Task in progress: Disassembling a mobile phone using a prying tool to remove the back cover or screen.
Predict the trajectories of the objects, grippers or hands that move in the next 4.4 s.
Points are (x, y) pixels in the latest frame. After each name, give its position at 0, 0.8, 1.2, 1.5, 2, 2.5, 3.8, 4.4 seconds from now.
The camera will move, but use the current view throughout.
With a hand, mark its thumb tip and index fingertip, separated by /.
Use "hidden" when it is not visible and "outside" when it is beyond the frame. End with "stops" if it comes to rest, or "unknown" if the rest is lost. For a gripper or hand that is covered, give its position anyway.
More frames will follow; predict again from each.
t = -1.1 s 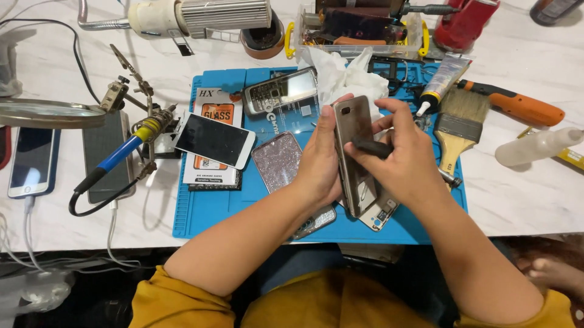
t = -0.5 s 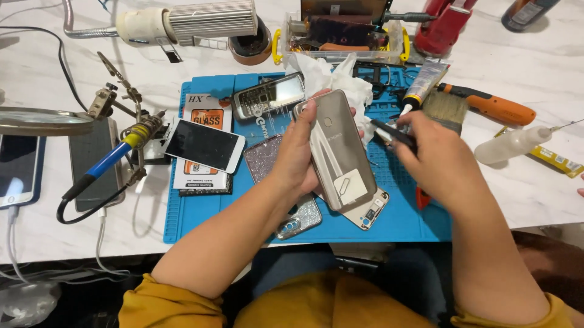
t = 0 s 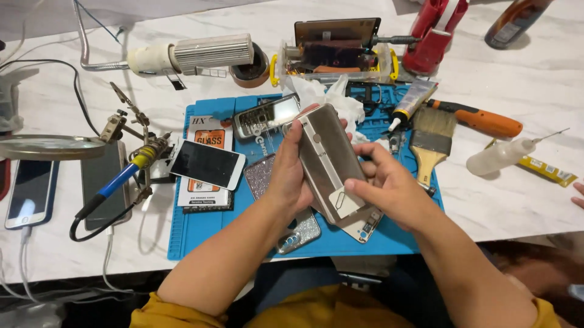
smartphone with gold-brown back cover: (330, 164) (353, 172) (367, 168) (374, 173) (380, 181) (382, 184) (382, 183) (369, 171)
left hand: (298, 121)/(318, 108) (367, 193)/(340, 122) (380, 208)/(346, 119) (384, 219)/(349, 128) (384, 227)/(353, 138) (385, 231)/(356, 141) (385, 229)/(357, 141) (383, 206)/(338, 127)
right hand: (346, 183)/(349, 149) (386, 148)/(376, 140) (395, 145)/(391, 130) (407, 147)/(400, 138) (411, 152)/(402, 150) (416, 155)/(404, 153) (415, 158)/(407, 154) (395, 148)/(388, 140)

